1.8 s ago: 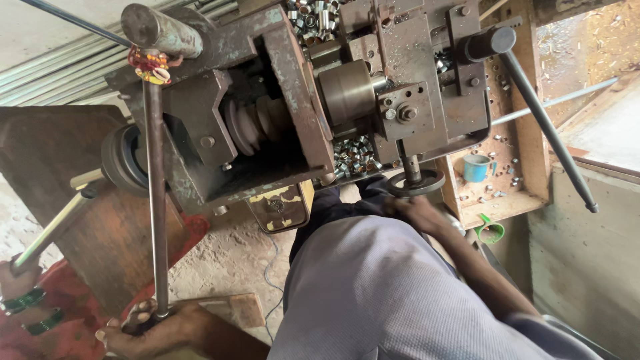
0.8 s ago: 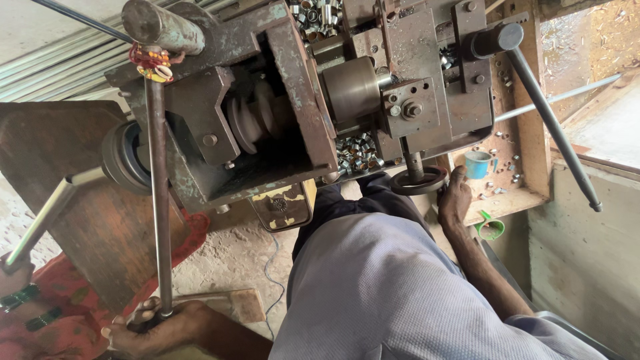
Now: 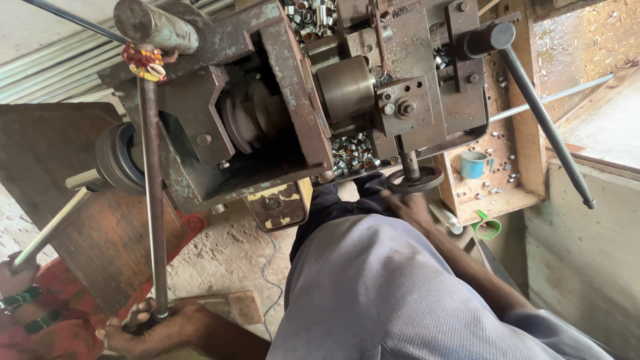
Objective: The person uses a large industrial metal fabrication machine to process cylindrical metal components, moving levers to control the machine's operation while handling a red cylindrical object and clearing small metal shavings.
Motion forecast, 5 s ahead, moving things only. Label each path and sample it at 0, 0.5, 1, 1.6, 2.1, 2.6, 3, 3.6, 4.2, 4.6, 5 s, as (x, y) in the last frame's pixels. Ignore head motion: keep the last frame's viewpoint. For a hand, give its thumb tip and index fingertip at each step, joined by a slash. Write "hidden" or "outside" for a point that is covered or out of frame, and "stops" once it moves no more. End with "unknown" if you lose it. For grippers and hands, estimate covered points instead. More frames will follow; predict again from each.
long steel control lever: (155, 198) (155, 198) (169, 199) (167, 201) (160, 204) (161, 202) (159, 201) (162, 201) (166, 200) (172, 203) (159, 203)
left hand: (99, 332)/(124, 319) (142, 308)/(108, 330) (165, 310)/(140, 324) (158, 314)/(134, 333) (105, 341)/(129, 330) (106, 337)/(136, 328) (105, 338)/(131, 323) (107, 338)/(134, 324) (156, 321)/(131, 328) (129, 338)/(153, 326) (98, 340)/(124, 327)
right hand: (390, 190)/(393, 199) (391, 196)/(389, 189) (385, 191)/(388, 186) (386, 190)/(388, 189) (401, 191)/(399, 185) (458, 167)/(432, 179) (460, 164)/(437, 189) (394, 195)/(401, 195) (414, 187)/(410, 177) (393, 188)/(396, 187) (426, 182)/(420, 184)

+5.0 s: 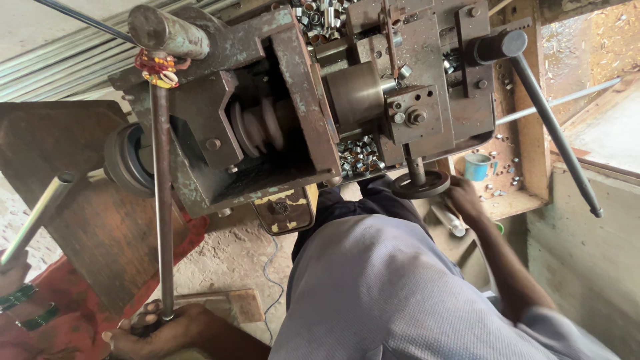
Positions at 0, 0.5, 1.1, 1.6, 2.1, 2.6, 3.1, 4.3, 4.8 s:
long steel control lever: (164, 202) (164, 200) (164, 200) (163, 199) (171, 198) (173, 198) (164, 200) (163, 203) (175, 191)
left hand: (102, 337)/(127, 325) (105, 333)/(130, 318) (103, 337)/(130, 321) (112, 339)/(135, 321) (169, 304)/(138, 327) (164, 307)/(139, 326) (105, 336)/(132, 321) (106, 339)/(128, 329) (118, 327)/(140, 319)
right hand: (430, 187)/(424, 188) (462, 176)/(436, 180) (465, 167)/(438, 183) (417, 185)/(413, 184) (423, 188)/(422, 178) (397, 193)/(392, 188) (404, 192)/(402, 185) (431, 181)/(423, 199) (422, 209)/(415, 204)

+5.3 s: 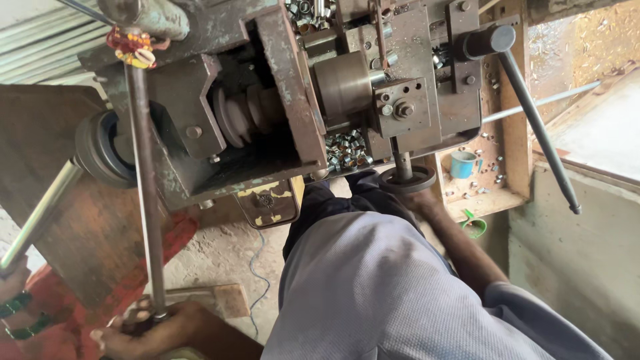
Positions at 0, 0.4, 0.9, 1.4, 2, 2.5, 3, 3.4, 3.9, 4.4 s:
left hand: (143, 319)/(114, 335) (76, 334)/(107, 324) (82, 331)/(109, 322) (79, 334)/(112, 323) (80, 338)/(114, 329) (142, 307)/(110, 331) (72, 338)/(104, 323) (69, 339)/(103, 327) (74, 339)/(108, 323) (70, 337)/(104, 320)
right hand: (390, 188)/(389, 177) (400, 187)/(395, 177) (449, 169)/(420, 174) (449, 165)/(421, 182) (425, 187)/(420, 183) (400, 180)/(391, 178) (387, 191)/(388, 185) (449, 170)/(419, 177) (450, 167)/(423, 185) (389, 182)/(390, 182)

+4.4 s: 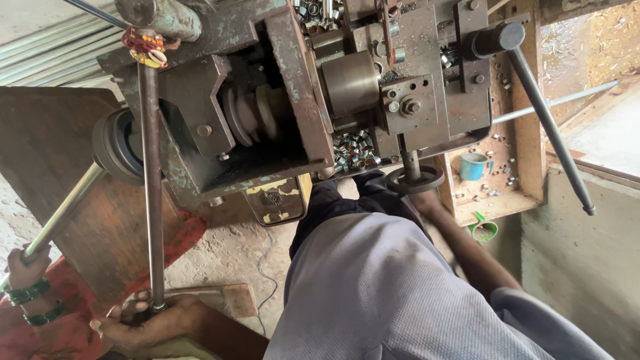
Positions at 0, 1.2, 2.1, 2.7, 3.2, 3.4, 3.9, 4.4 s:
left hand: (86, 326)/(118, 311) (87, 332)/(122, 316) (90, 332)/(130, 323) (90, 330)/(119, 313) stops
right hand: (398, 181)/(400, 181) (391, 204)/(396, 210) (461, 166)/(435, 184) (429, 195)/(420, 200) (398, 187)/(398, 185) (415, 202)/(409, 202) (445, 173)/(425, 192) (459, 164)/(431, 185)

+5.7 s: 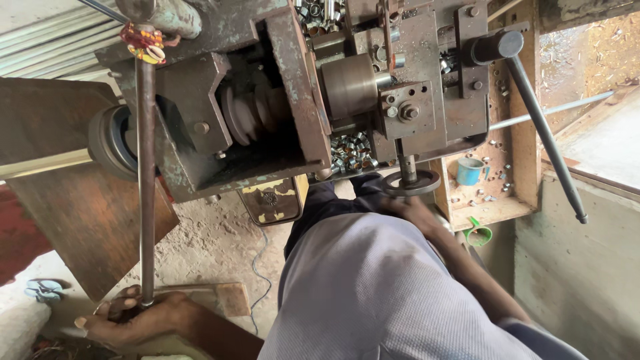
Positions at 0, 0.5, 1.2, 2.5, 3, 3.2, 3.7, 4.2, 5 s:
right hand: (392, 203)/(390, 197) (437, 177)/(417, 188) (454, 166)/(424, 177) (420, 197)/(410, 199) (444, 174)/(421, 186) (455, 171)/(428, 177) (448, 171)/(427, 191) (422, 197)/(413, 208) (411, 183)/(410, 181)

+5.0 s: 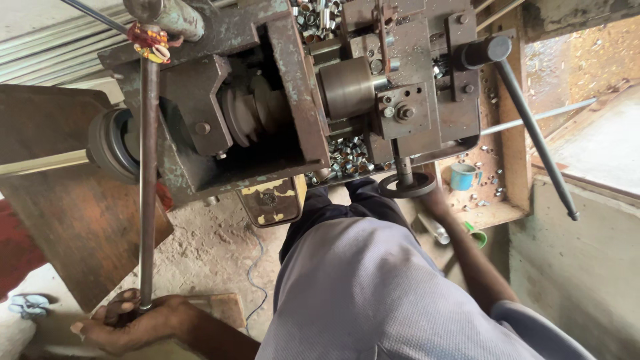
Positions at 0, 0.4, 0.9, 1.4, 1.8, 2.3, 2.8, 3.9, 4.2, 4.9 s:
left hand: (74, 331)/(113, 313) (80, 332)/(115, 309) (81, 330)/(114, 309) (81, 324)/(116, 312) (94, 328)/(124, 313) (81, 330)/(109, 311) (76, 334)/(110, 311) (83, 326)/(118, 312) (98, 323)/(126, 314) (79, 330)/(111, 310)
right hand: (409, 187)/(408, 186) (444, 177)/(422, 182) (454, 172)/(431, 194) (397, 189)/(397, 188) (390, 190)/(389, 184) (419, 191)/(414, 188) (447, 176)/(423, 186) (408, 207)/(399, 207) (401, 187)/(396, 183) (419, 182)/(408, 195)

